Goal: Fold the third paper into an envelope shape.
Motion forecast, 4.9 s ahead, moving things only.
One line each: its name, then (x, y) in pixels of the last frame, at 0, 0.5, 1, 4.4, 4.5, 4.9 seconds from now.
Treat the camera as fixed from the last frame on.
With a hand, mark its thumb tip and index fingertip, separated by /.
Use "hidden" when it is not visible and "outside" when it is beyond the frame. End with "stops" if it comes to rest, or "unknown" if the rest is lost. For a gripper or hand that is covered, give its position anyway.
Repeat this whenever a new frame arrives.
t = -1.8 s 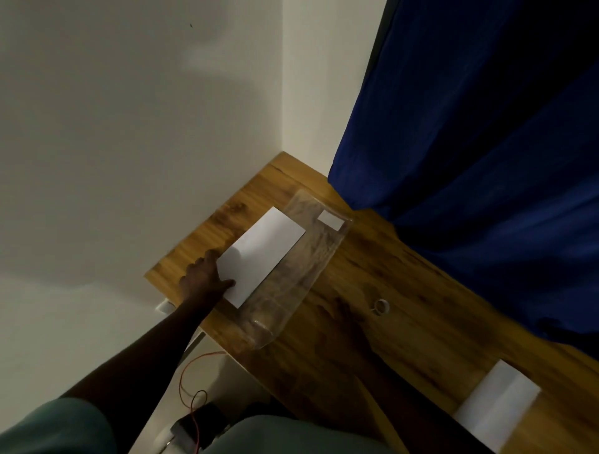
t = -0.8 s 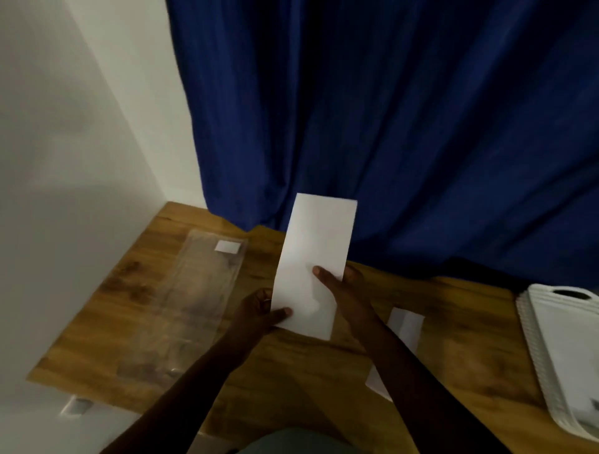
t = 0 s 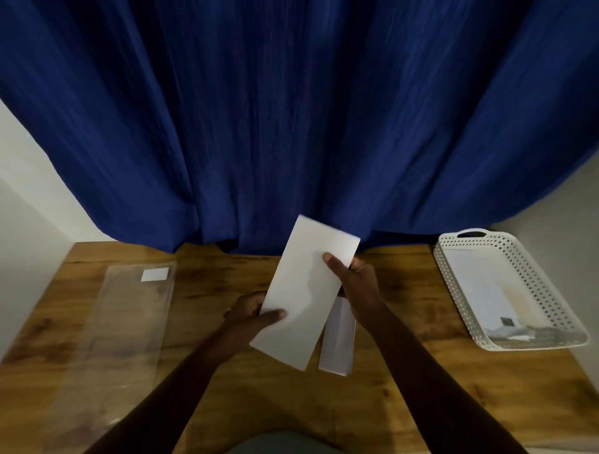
white envelope: (305, 292) (250, 256) (218, 306) (249, 317) (238, 313) (224, 318)
left hand: (290, 313)/(284, 299) (254, 284)/(261, 284) (224, 290)/(253, 302) (238, 297)/(256, 301) (223, 292)/(245, 299) (206, 294)/(226, 300)
right hand: (327, 257)/(327, 256) (285, 302)/(284, 295) (271, 326)/(270, 318) (290, 297)/(293, 284) (323, 287)/(331, 282) (323, 339)/(357, 318)

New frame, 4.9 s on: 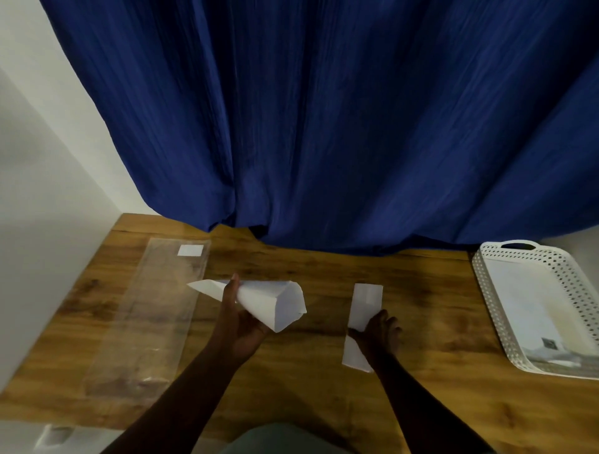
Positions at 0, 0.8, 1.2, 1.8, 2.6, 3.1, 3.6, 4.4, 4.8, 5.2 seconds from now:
white envelope: (256, 299) (257, 290) (243, 287) (237, 273) (230, 271) (272, 274) (260, 269) (337, 302) (348, 297) (327, 328)
folded white paper: (362, 326) (369, 342) (339, 304) (328, 328) (304, 306) (295, 287) (290, 274) hidden hidden hidden
left hand: (241, 273)/(258, 282) (249, 266)/(264, 280) (231, 261)/(250, 279) (241, 254)/(250, 272) (242, 249)/(242, 263) (278, 250)/(282, 263) (253, 248)/(271, 261) (314, 275)/(304, 264) (319, 319)/(318, 305) (283, 312)/(278, 300)
right hand: (346, 333)/(383, 317) (359, 352)/(381, 327) (348, 308)/(351, 290) (329, 303)/(328, 293) (326, 311)/(331, 294) (315, 292)/(314, 288) (312, 290)/(322, 262) (363, 252)/(358, 250) (392, 262)/(389, 260) (379, 335)/(384, 333)

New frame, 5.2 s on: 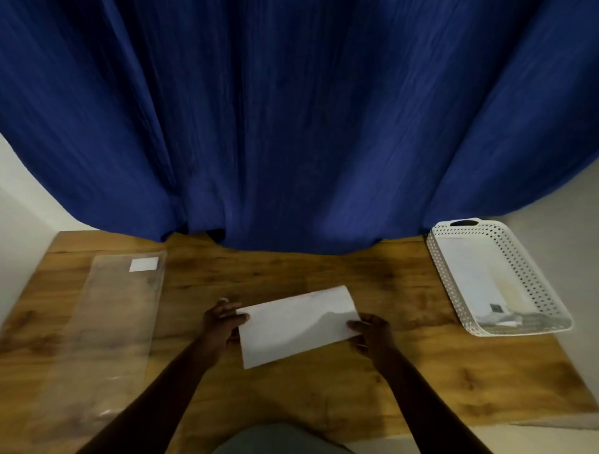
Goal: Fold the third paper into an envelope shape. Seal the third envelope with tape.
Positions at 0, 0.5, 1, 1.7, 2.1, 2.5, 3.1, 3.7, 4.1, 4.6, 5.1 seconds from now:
white envelope: (297, 326) (301, 346) stops
small tape roll: (223, 302) (223, 302) (226, 302) (271, 289) (259, 297) (255, 306) (285, 296) (273, 312) (284, 300) stops
small dark patterned sticker: hidden hidden hidden hidden hidden hidden hidden (351, 304) (353, 328) (341, 318) (337, 320)
left hand: (250, 317)/(244, 306) (234, 322)/(226, 305) (226, 314)/(230, 302) (266, 282)/(274, 282) (250, 292)/(261, 290) (253, 285)/(260, 303) (289, 312)/(286, 288) (276, 323)/(272, 307) (286, 308)/(280, 287) (336, 369)/(337, 334) (337, 363)/(336, 321)
right hand: (347, 325)/(352, 322) (351, 337)/(364, 337) (357, 341)/(366, 337) (271, 290)/(274, 288) (271, 296)/(261, 292) (268, 308)/(261, 291) (301, 290)/(297, 289) (354, 304)/(353, 307) (352, 325)/(356, 326) (340, 316)/(342, 315) (336, 320)/(338, 317)

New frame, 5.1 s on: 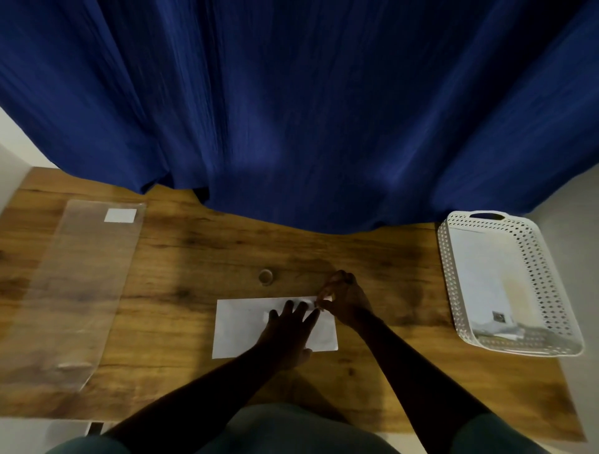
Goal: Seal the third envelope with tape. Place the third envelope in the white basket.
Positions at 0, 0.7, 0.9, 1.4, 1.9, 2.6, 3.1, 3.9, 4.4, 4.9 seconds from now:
white envelope: (274, 326) (274, 326) (274, 326) (274, 326) (274, 326) (278, 327) (274, 350) (454, 306) (492, 283) (495, 283)
small dark patterned sticker: (318, 304) (319, 305) (318, 306) (318, 306) (318, 306) (319, 308) (324, 336) (448, 327) (522, 322) hidden
left hand: (309, 350)/(317, 306) (311, 353)/(317, 305) (310, 355)/(317, 306) (311, 358)/(316, 307) (312, 359)/(316, 307) (278, 344)/(281, 298) (257, 352)/(264, 314) (346, 335)/(360, 288) unknown
right hand: (317, 304)/(320, 301) (315, 307)/(325, 289) (318, 297)/(324, 290) (312, 301)/(324, 286) (313, 296)/(324, 288) (312, 331)/(326, 295) (312, 358)/(331, 313) (468, 322)/(481, 316) (508, 288)/(520, 284) (489, 283)/(497, 272)

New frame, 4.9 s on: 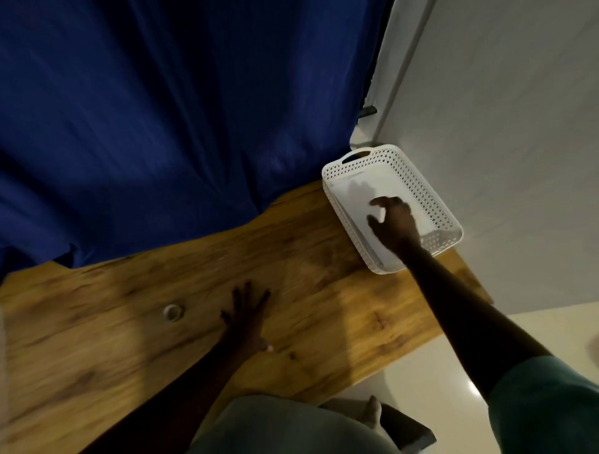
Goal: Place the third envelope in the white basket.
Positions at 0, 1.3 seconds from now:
small tape roll: (173, 312) outside
left hand: (276, 342)/(267, 290) outside
right hand: (369, 218)/(373, 205) outside

